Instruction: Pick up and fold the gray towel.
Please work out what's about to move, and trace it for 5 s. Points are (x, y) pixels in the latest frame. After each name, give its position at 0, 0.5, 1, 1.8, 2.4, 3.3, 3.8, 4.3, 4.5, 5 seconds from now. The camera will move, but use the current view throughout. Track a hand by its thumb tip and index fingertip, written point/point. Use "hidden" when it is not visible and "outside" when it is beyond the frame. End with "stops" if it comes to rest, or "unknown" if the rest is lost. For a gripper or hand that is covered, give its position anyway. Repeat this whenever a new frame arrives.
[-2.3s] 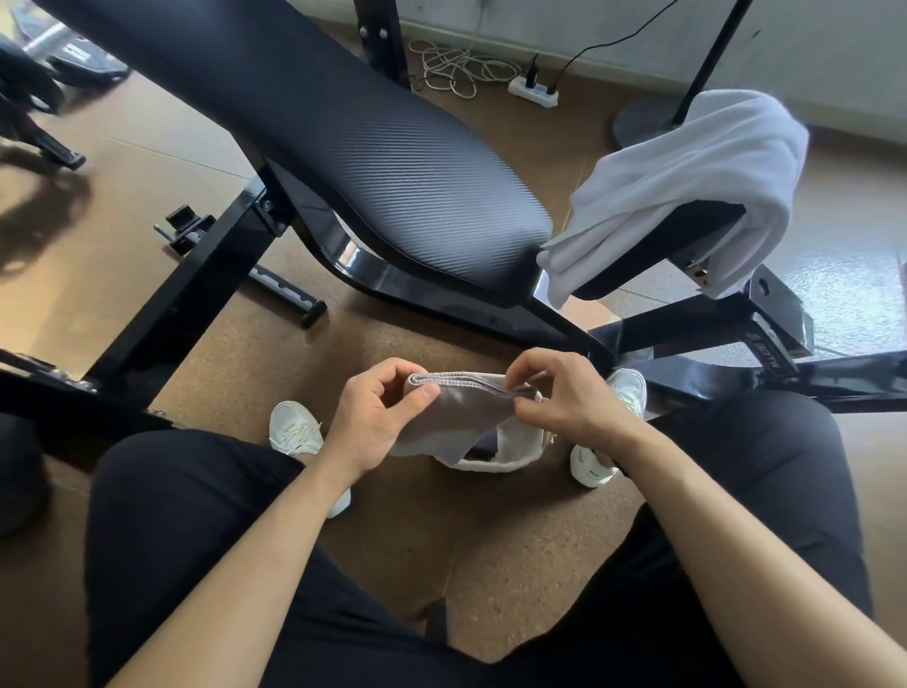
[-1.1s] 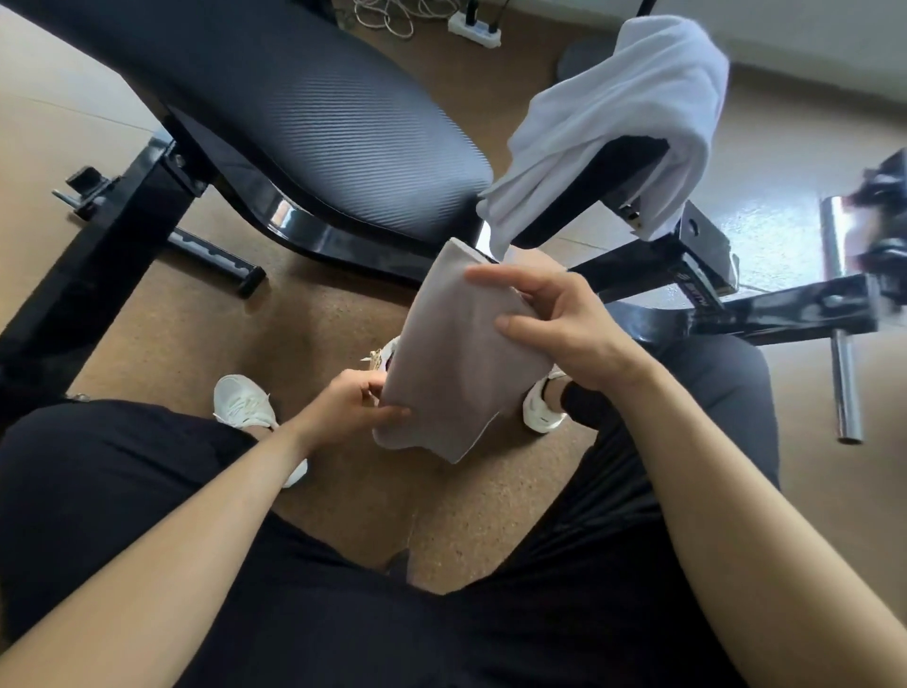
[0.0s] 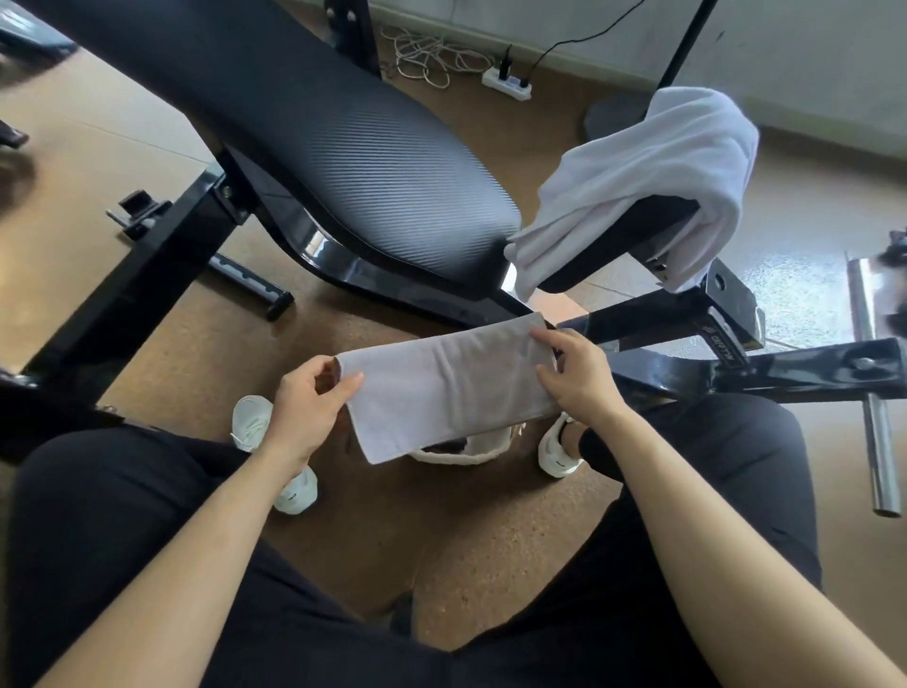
gray towel: (446, 386) (411, 410) (401, 412) (404, 403) (420, 413) (428, 398) (434, 402) (445, 380) (448, 379) (427, 395)
left hand: (357, 372)/(351, 366) (391, 381)/(393, 379) (400, 378)/(401, 379) (364, 357)/(375, 355) (409, 410)/(415, 357) (415, 403)/(418, 370) (399, 382)/(411, 367) (431, 428)/(419, 375) (425, 415)/(414, 353) (447, 386)/(413, 343)
right hand: (540, 365)/(531, 327) (436, 404)/(419, 362) (419, 420)/(409, 352) (449, 380)/(449, 373) (451, 372)/(454, 365) (428, 380)/(449, 351) (448, 367)/(458, 351) (474, 345)/(475, 334) (465, 351)/(483, 338) (450, 383)/(431, 364)

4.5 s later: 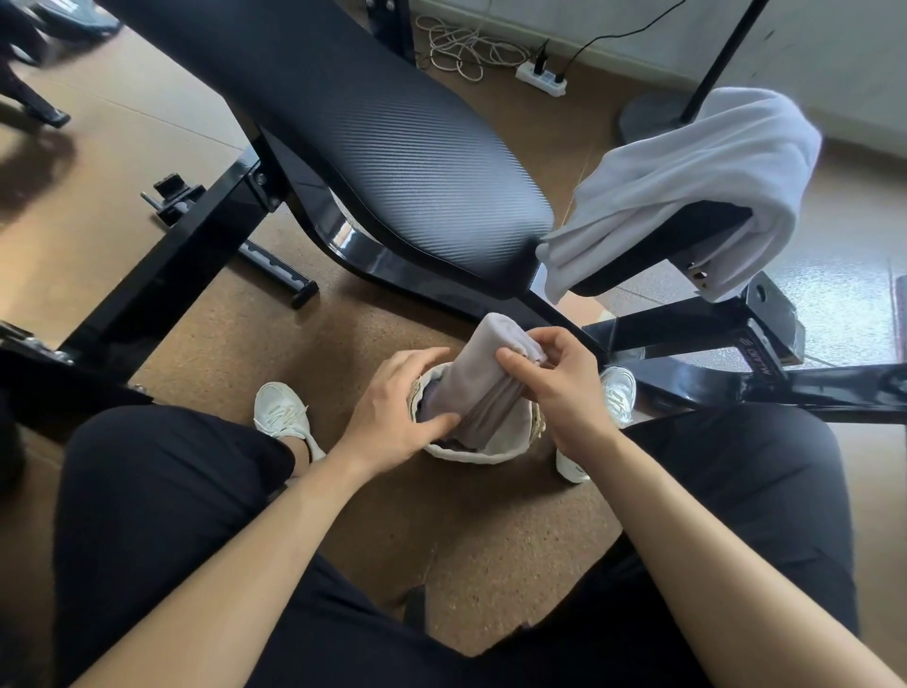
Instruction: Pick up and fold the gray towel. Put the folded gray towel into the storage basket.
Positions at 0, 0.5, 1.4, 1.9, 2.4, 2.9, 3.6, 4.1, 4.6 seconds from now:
gray towel: (482, 380) (459, 395) (492, 401) (507, 415) stops
white towel: (673, 176) (673, 176) (673, 176) (673, 176) (673, 176) (673, 176) (673, 176) (673, 176) (721, 157)
left hand: (455, 414)/(446, 351) (479, 387)/(445, 341) (493, 406)/(490, 379) (497, 423)/(495, 402) (506, 431)/(504, 403) (509, 439)/(508, 402) (494, 386)/(496, 369) (569, 277)/(568, 255) (647, 196)/(647, 196)
right hand: (501, 353)/(518, 340) (482, 384)/(463, 364) (491, 414)/(498, 386) (539, 416)/(530, 396) (541, 421)/(532, 396) (537, 425)/(528, 397) (529, 394)/(523, 386) (662, 256)/(664, 246) (796, 216)/(788, 213)

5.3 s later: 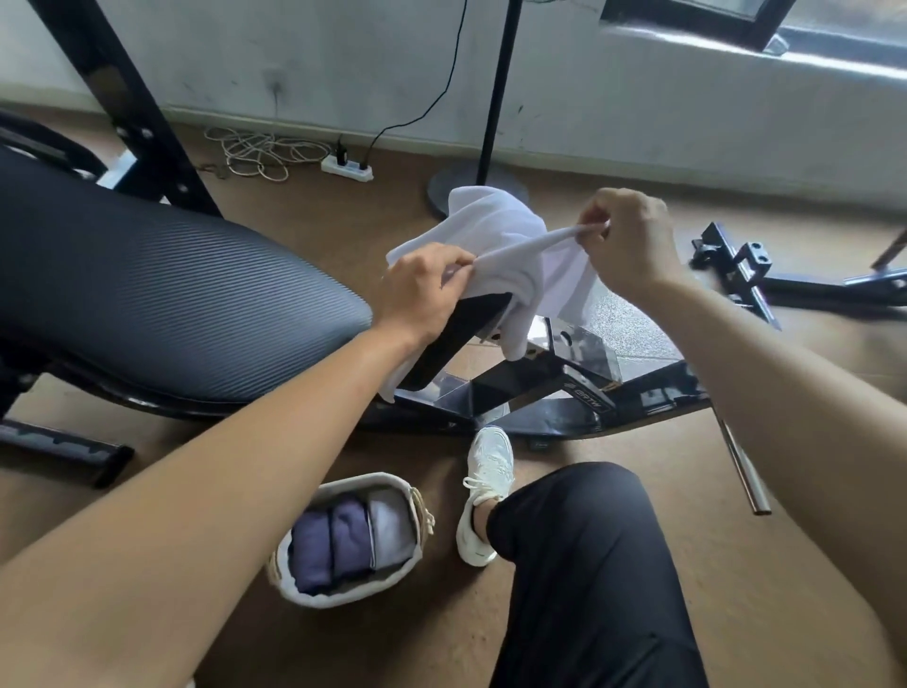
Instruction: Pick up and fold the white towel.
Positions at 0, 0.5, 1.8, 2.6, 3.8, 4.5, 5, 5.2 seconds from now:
white towel: (475, 262) (423, 283) (310, 332) (340, 426) (266, 599) (311, 640) (331, 588) (322, 585)
white towel: (556, 270) (500, 228) (471, 309) (482, 290) stops
left hand: (469, 264)/(471, 259) (394, 201)/(390, 209) (269, 259)/(260, 265) (303, 389)/(306, 381) (20, 683)/outside outside outside outside
right hand: (586, 230)/(581, 230) (485, 138)/(485, 135) (507, 214)/(521, 218) (362, 408)/(364, 364) (325, 656)/(336, 625) outside/(244, 658) (317, 607)/(320, 617) (282, 672)/(271, 628)

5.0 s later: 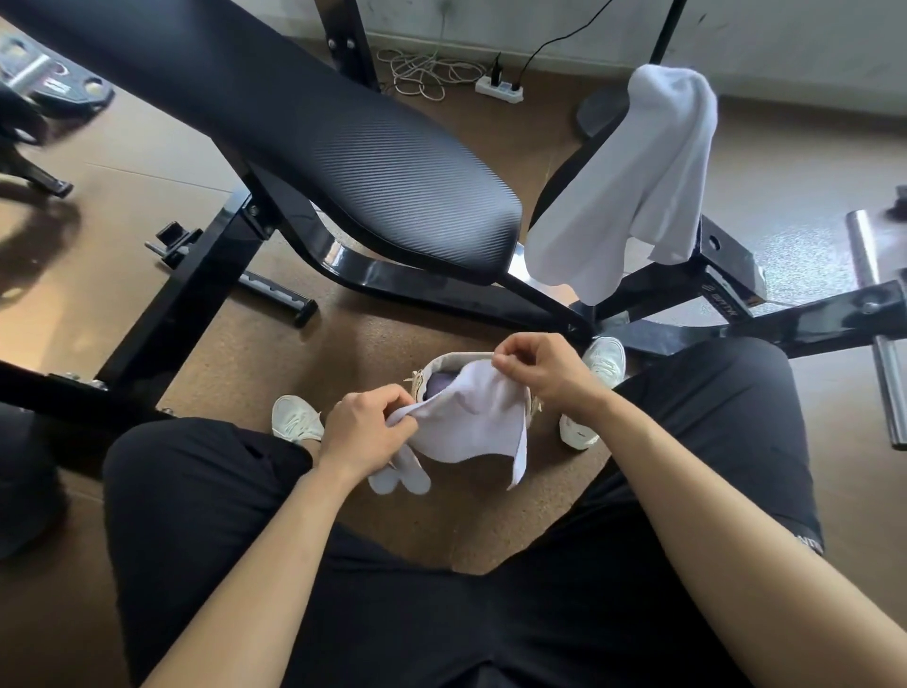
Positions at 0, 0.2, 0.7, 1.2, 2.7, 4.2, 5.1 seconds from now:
white towel: (461, 418) (456, 413) (456, 448) (491, 377) (473, 425) (410, 398) (423, 384)
left hand: (410, 416)/(415, 413) (430, 408)/(434, 408) (420, 411)/(428, 406) (410, 400)/(420, 390) (446, 384)/(456, 371) (317, 342)/(326, 336) (322, 343)/(330, 334)
right hand: (492, 360)/(492, 368) (469, 388)/(460, 366) (464, 384)/(472, 390) (555, 299)/(552, 309) (455, 384)/(456, 379) (513, 378)/(514, 358) (529, 336)/(530, 331)

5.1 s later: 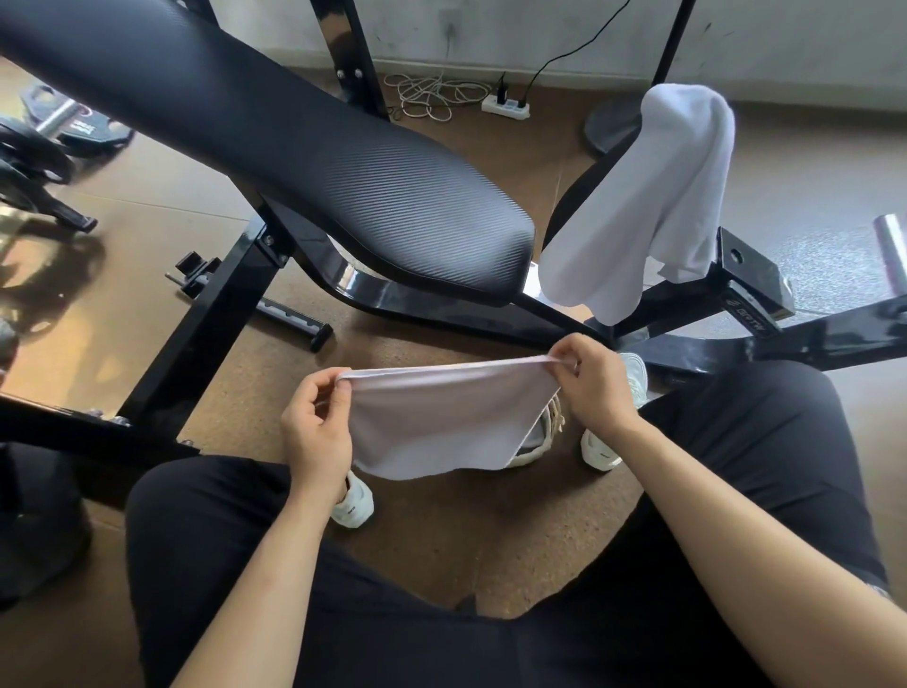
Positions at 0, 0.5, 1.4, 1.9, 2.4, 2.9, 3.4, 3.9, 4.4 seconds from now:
white towel: (442, 418) (464, 435) (481, 426) (467, 446) (487, 426) (491, 432) (465, 433) (495, 435) (548, 392)
left hand: (339, 381)/(346, 371) (352, 394)/(357, 387) (437, 407)/(441, 407) (456, 404)/(475, 400) (459, 425)/(444, 382) (445, 411)/(441, 399) (458, 412)/(456, 395) (490, 440)/(479, 434) (472, 459)/(461, 465)
right hand: (549, 364)/(550, 359) (567, 368)/(564, 369) (506, 374)/(504, 388) (461, 417)/(473, 398) (489, 397)/(491, 391) (527, 374)/(525, 369) (478, 426)/(472, 385) (498, 398)/(493, 388) (596, 320)/(600, 317)

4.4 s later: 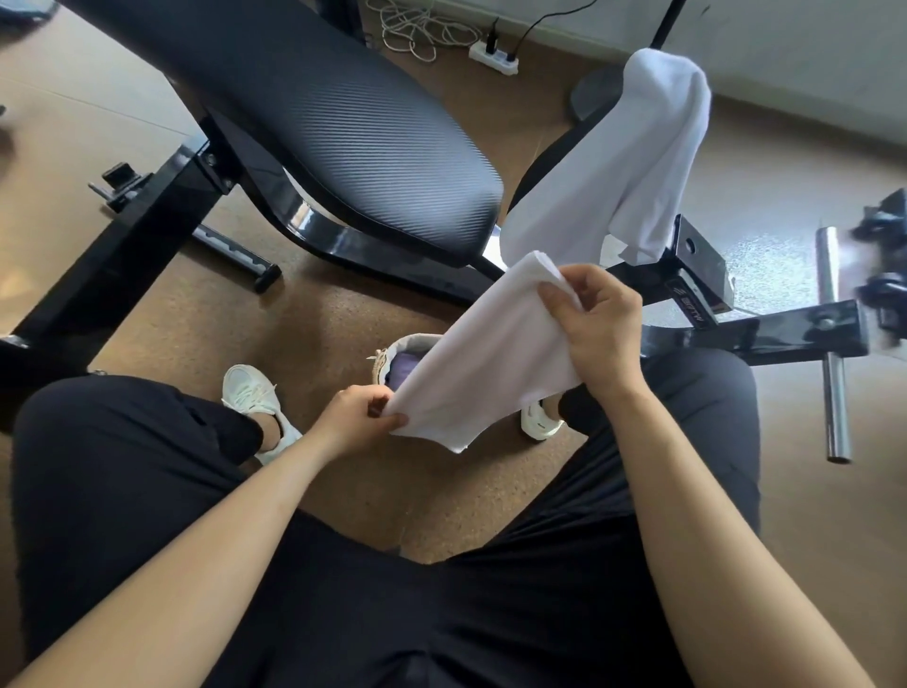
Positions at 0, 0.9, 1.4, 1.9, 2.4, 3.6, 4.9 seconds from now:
white towel: (489, 355) (416, 369) (408, 373) (422, 381) (428, 386) (416, 376) (414, 370)
left hand: (407, 416)/(395, 420) (392, 358)/(389, 353) (408, 361)/(404, 357) (401, 382)/(394, 329) (399, 359)/(394, 360) (424, 388)/(392, 309) (432, 383)/(402, 313)
right hand: (544, 286)/(548, 283) (432, 346)/(438, 337) (401, 373)/(420, 346) (435, 366)/(437, 353) (456, 332)/(465, 321) (419, 375)/(423, 323) (420, 370)/(437, 301)

